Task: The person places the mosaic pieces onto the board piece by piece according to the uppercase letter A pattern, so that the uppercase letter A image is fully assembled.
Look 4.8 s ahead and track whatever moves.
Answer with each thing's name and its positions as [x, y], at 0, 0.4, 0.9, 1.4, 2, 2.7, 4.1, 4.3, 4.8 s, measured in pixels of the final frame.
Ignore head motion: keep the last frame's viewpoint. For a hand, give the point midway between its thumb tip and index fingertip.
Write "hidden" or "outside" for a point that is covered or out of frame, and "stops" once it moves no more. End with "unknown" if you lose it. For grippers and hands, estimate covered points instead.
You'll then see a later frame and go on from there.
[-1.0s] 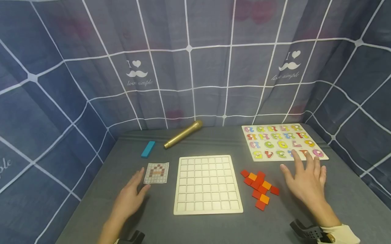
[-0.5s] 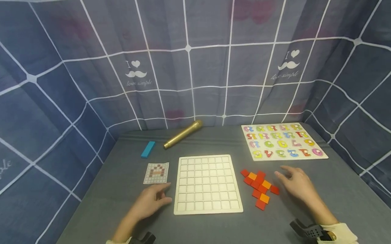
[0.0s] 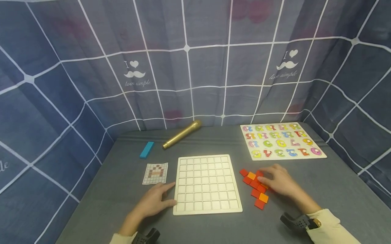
red square mosaic tile: [244, 173] [244, 173] [244, 171] [245, 169] [245, 169] [245, 169] [209, 160] stops
right hand: [259, 178] [243, 174] [243, 172] [244, 172] [245, 172] [245, 172] [208, 165] [207, 164] [205, 162]

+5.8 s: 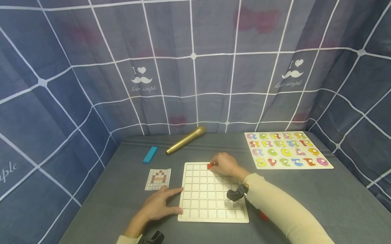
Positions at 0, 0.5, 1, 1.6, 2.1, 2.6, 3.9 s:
right hand: [209, 168] [209, 168] [209, 169] [209, 169] [209, 169] [210, 167] [265, 184]

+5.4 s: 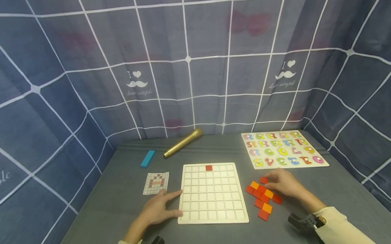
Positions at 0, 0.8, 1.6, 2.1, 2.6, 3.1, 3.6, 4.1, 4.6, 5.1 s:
red square mosaic tile: [264, 180] [264, 180] [263, 179] [259, 178] [248, 176] [237, 175] [222, 174] [208, 175] [203, 174] [203, 173]
right hand: [264, 185] [266, 185] [265, 184] [261, 183] [250, 180] [238, 178] [224, 178] [209, 178] [204, 178] [203, 176]

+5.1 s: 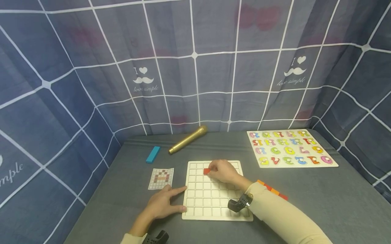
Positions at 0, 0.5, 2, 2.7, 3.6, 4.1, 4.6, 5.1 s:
right hand: [207, 173] [207, 173] [207, 174] [207, 174] [207, 174] [231, 166] [260, 185] [259, 187]

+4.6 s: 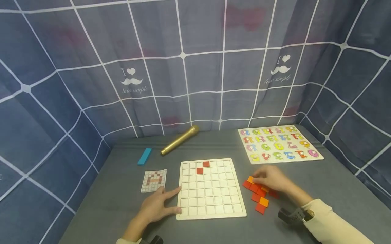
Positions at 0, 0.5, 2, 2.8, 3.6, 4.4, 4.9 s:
right hand: [252, 181] [251, 183] [246, 189] [250, 189] [252, 188] [251, 185] [245, 182]

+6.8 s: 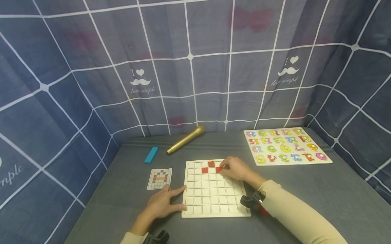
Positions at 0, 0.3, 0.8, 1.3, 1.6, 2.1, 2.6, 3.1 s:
right hand: [219, 172] [219, 172] [220, 171] [219, 171] [219, 171] [219, 171] [235, 161] [272, 180]

